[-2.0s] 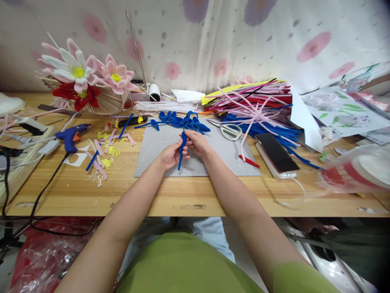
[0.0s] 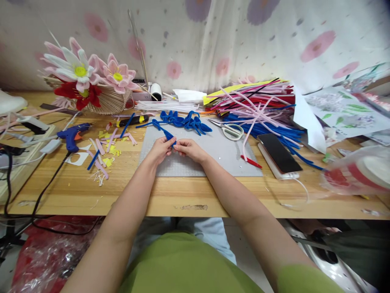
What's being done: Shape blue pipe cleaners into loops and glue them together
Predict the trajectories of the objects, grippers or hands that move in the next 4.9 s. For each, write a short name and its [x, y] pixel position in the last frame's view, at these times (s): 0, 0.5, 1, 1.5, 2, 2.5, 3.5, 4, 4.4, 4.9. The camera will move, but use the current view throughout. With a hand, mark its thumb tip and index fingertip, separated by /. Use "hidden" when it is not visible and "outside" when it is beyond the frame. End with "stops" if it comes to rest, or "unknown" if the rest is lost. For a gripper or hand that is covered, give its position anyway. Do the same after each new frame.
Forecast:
blue pipe cleaner petal: [170, 138] [168, 139] [169, 137] [168, 139] [172, 142] [186, 139] [184, 138] [183, 142] [184, 135] [177, 139]
left hand: [179, 137]/[175, 144] [175, 136]/[172, 141] [173, 133]/[174, 137] [177, 138]/[173, 143] [172, 133]/[172, 135] [185, 147]/[181, 145] [186, 142]/[185, 145] [186, 141]/[184, 145] [184, 141]/[182, 143] [178, 141]/[175, 149]
right hand: [173, 146]/[177, 151] [172, 144]/[172, 150] [173, 143]/[175, 147] [171, 145]/[174, 149] [176, 145]/[181, 151] [177, 138]/[181, 138] [177, 134]/[184, 139] [176, 135]/[181, 141] [184, 130]/[187, 134] [180, 139]/[179, 135]

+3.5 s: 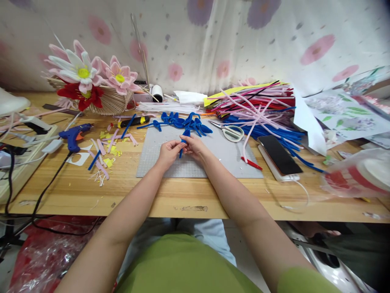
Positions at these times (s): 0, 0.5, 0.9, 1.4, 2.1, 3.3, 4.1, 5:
blue pipe cleaner petal: [185, 139] [183, 143] [185, 136] [178, 140] [175, 137] [176, 139] stops
left hand: [186, 143]/[185, 146] [187, 142]/[185, 146] [185, 142]/[183, 144] [179, 142]/[175, 150] [175, 136]/[170, 136] [177, 142]/[173, 137] [178, 143]/[174, 138] [174, 141]/[172, 136]
right hand: [178, 135]/[184, 140] [177, 136]/[181, 142] [185, 131]/[188, 136] [180, 140]/[180, 136] [176, 144]/[175, 136] [180, 140]/[180, 141] stops

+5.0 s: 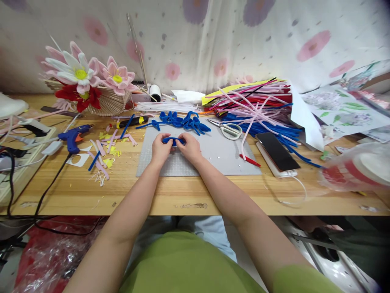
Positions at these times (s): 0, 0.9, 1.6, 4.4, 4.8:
blue hot glue gun: [73, 136] [73, 136] [73, 136] [105, 116] [196, 120]
left hand: [173, 140]/[171, 135] [172, 137]/[176, 141] [181, 140]/[178, 139] [114, 129]/[103, 126] [190, 133]/[185, 135]
right hand: [177, 140]/[177, 141] [178, 140]/[176, 140] [179, 136]/[181, 138] [175, 139]/[175, 144] [186, 129]/[177, 127]

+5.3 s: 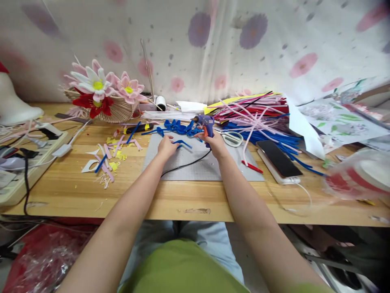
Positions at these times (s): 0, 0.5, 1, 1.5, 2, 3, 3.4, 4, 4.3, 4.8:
blue pipe cleaner petal: [180, 143] [161, 144] [160, 149] [160, 147] [157, 150] [160, 149] [160, 149] [161, 149] [161, 149] [163, 145]
blue hot glue gun: [206, 124] [197, 133] [193, 135] [193, 136] [187, 138] [184, 140] [184, 141] [184, 140] [187, 138] [223, 126]
left hand: [180, 144]/[174, 140] [162, 144]/[159, 142] [164, 143]/[160, 146] [160, 145]/[158, 145] [162, 143]/[157, 146] [162, 144]/[160, 147] [162, 144]/[160, 147] [162, 144]/[160, 146] [162, 144]/[160, 146] [167, 146]/[161, 144]
right hand: [200, 136]/[199, 129] [195, 140]/[195, 136] [191, 140]/[192, 137] [190, 141]/[189, 139] [184, 143]/[187, 144] [181, 145]/[186, 148] [180, 147]/[184, 148] [181, 145]/[185, 146] [183, 143]/[187, 145] [218, 124]/[216, 126]

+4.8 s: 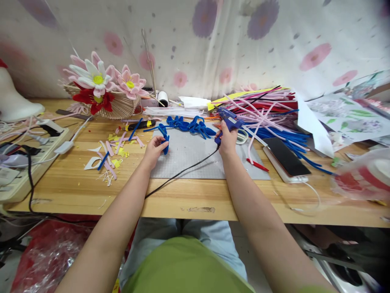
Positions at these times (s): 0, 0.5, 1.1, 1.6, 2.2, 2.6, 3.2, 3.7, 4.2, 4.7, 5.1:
blue pipe cleaner petal: [166, 142] [172, 138] [173, 144] [177, 148] [177, 149] [176, 149] [180, 147] [183, 144] [183, 146] [184, 139] [188, 142]
blue hot glue gun: [229, 122] [231, 129] [232, 132] [237, 137] stops
left hand: [169, 143]/[164, 141] [175, 137]/[167, 134] [179, 145]/[172, 139] [185, 149]/[176, 144] [186, 153]/[179, 146] [185, 151]/[181, 147] [181, 145]/[179, 145] [173, 143]/[172, 138] [182, 149]/[183, 145] [181, 143]/[178, 142] [183, 147]/[181, 145]
right hand: [223, 120]/[221, 123] [225, 132]/[228, 131] [225, 148]/[236, 145] [181, 148]/[182, 147] [182, 150]/[185, 149] [181, 151]/[185, 148] [179, 149]/[182, 146] [186, 146]/[187, 147] [187, 147]/[183, 147] [186, 140]/[196, 125] [183, 144]/[190, 133]

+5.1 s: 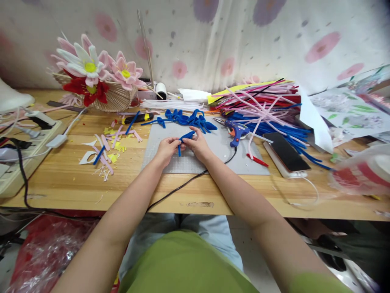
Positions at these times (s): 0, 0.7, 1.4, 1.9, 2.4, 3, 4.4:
blue pipe cleaner petal: [186, 137] [186, 138] [185, 138] [183, 134] [178, 140] [179, 134] [179, 142]
left hand: [182, 141]/[180, 140] [181, 142]/[179, 141] [178, 139]/[181, 141] [178, 139]/[176, 133] [177, 139]/[177, 134] [173, 130]/[165, 127] [180, 142]/[180, 145]
right hand: [182, 139]/[189, 128] [181, 140]/[187, 130] [182, 142]/[185, 128] [183, 136]/[183, 133] [180, 139]/[183, 141] [179, 143]/[179, 148] [179, 144]/[181, 145]

